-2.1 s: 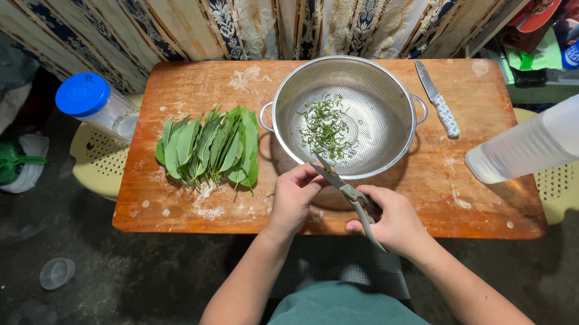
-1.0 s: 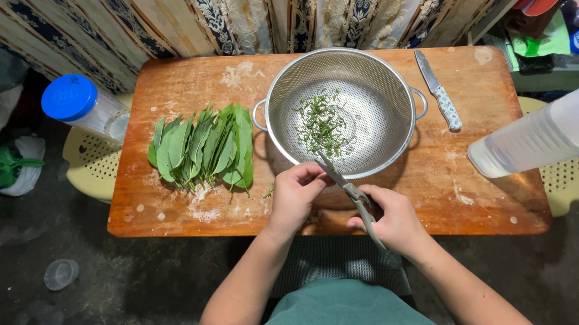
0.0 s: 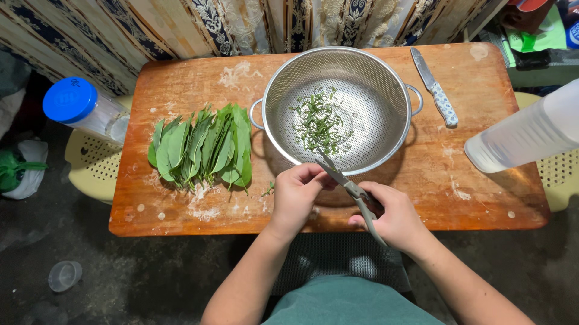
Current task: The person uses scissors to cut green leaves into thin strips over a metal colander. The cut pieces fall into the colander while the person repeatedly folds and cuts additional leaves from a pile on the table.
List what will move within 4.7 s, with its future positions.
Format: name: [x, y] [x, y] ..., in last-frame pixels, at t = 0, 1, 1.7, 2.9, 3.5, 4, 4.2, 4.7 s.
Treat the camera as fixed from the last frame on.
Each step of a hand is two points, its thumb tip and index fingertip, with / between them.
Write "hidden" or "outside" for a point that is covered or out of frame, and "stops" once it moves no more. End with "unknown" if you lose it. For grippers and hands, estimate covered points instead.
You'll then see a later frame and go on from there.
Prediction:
grey kitchen scissors: [355, 190] [355, 186] [411, 176] [424, 138] [427, 145] [390, 177] [357, 198] [325, 186]
shredded green leaf strips: [319, 123] [319, 123] [319, 123] [340, 134] [342, 121] stops
left hand: [328, 175]/[334, 174] [264, 196]/[260, 191] [334, 182]/[328, 160] [349, 150]/[334, 118] [340, 114]/[345, 95] [291, 179]/[290, 167] [252, 180]/[249, 173] [213, 166]/[208, 156]
right hand: [347, 223]/[357, 189] [366, 229]/[345, 195] [406, 205]/[415, 172] [422, 170]/[426, 142] [424, 176]/[428, 149] [395, 203]/[395, 174] [380, 214]/[374, 194] [347, 198]/[343, 185]

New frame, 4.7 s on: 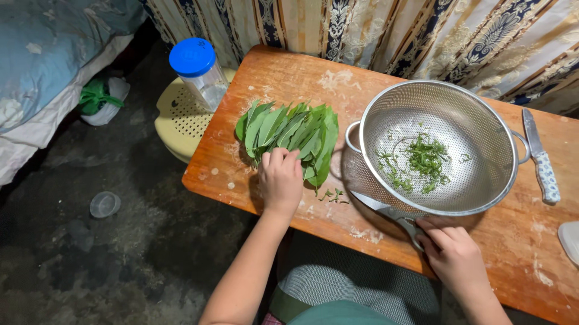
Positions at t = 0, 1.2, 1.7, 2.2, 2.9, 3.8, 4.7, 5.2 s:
left hand: [299, 162]/[298, 152] [297, 211]/[291, 204] [310, 236]/[313, 227] [312, 219]/[310, 211] [312, 230]/[312, 224] [318, 220]/[317, 208] [326, 225]/[327, 211] [321, 222]/[322, 218]
right hand: [420, 238]/[420, 223] [338, 247]/[336, 232] [330, 249]/[332, 225] [338, 224]/[338, 215] [338, 234]/[337, 222] [341, 224]/[335, 213] [343, 223]/[343, 219] [343, 233]/[336, 224]

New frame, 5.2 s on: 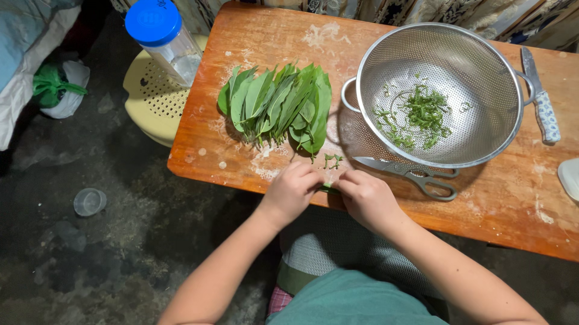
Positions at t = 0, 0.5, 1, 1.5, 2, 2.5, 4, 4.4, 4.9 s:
green leaf: [327, 188] [323, 187] [323, 188] [326, 190] [329, 193] [322, 196] [441, 219] [415, 232] [419, 233]
left hand: [318, 184]/[318, 181] [310, 194]/[311, 186] [315, 195]/[310, 190] [316, 191]/[313, 190] [318, 203]/[321, 195] [307, 209]/[313, 197] [437, 221]/[441, 216] [418, 204]/[424, 210] [408, 228]/[407, 233]
right hand: [341, 193]/[334, 184] [342, 203]/[332, 190] [334, 203]/[332, 192] [340, 199]/[334, 190] [338, 200]/[335, 191] [338, 201]/[329, 189] [442, 220]/[447, 211] [461, 232]/[461, 222] [453, 236]/[444, 225]

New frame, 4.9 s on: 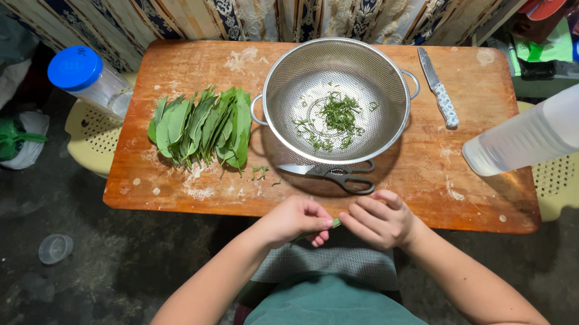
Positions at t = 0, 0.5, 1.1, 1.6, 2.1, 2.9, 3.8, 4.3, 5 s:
grey kitchen scissors: [331, 172] [333, 172] [334, 173] [373, 136] [373, 147] [385, 141] [361, 170] stops
green leaf: [333, 223] [298, 186] [255, 172] [307, 179] [324, 188] [312, 178] [292, 160] stops
left hand: [328, 221]/[329, 225] [283, 200]/[285, 200] [246, 191]/[248, 189] [298, 192]/[297, 189] [320, 197]/[322, 196] [307, 187]/[309, 189] [293, 155]/[286, 161] [291, 148]/[288, 154] [292, 151]/[288, 156]
right hand: [355, 220]/[344, 212] [363, 187]/[361, 178] [356, 190]/[360, 176] [329, 191]/[329, 174] [324, 184]/[335, 176] [347, 174]/[350, 169] [367, 199]/[371, 202] [365, 193]/[372, 197] [364, 195]/[375, 199]

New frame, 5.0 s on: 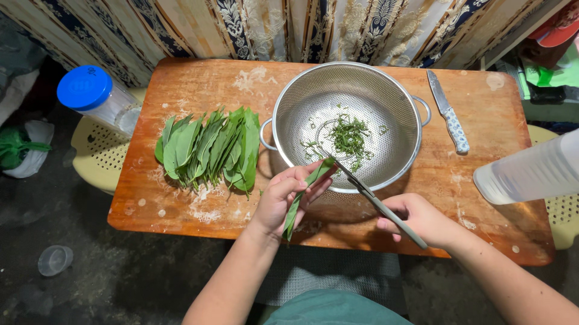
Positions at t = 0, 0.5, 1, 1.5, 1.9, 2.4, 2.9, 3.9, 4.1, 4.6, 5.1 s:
right hand: [376, 224]/[387, 227] [377, 221]/[388, 226] [379, 223]/[393, 226] [381, 228]/[390, 228] [381, 227]/[392, 229] [380, 229]/[392, 228] [382, 227]/[392, 227] [382, 229]/[397, 224] stops

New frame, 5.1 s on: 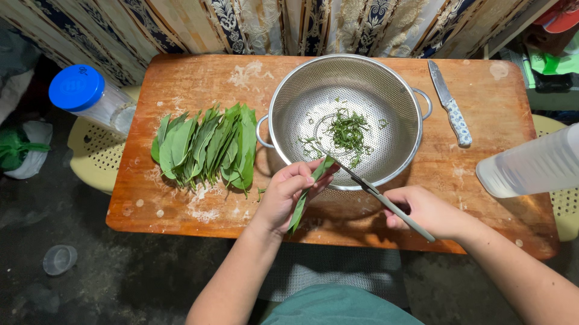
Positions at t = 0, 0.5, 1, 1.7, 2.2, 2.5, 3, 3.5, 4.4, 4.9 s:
green leaf: [307, 190] [308, 188] [312, 187] [320, 174] [315, 179] [318, 178] [314, 184] stops
left hand: [310, 177]/[307, 182] [313, 174]/[310, 180] [321, 176]/[317, 183] [316, 179]/[314, 185] [316, 176]/[312, 183] [318, 177]/[315, 184] [320, 175]/[316, 182] stops

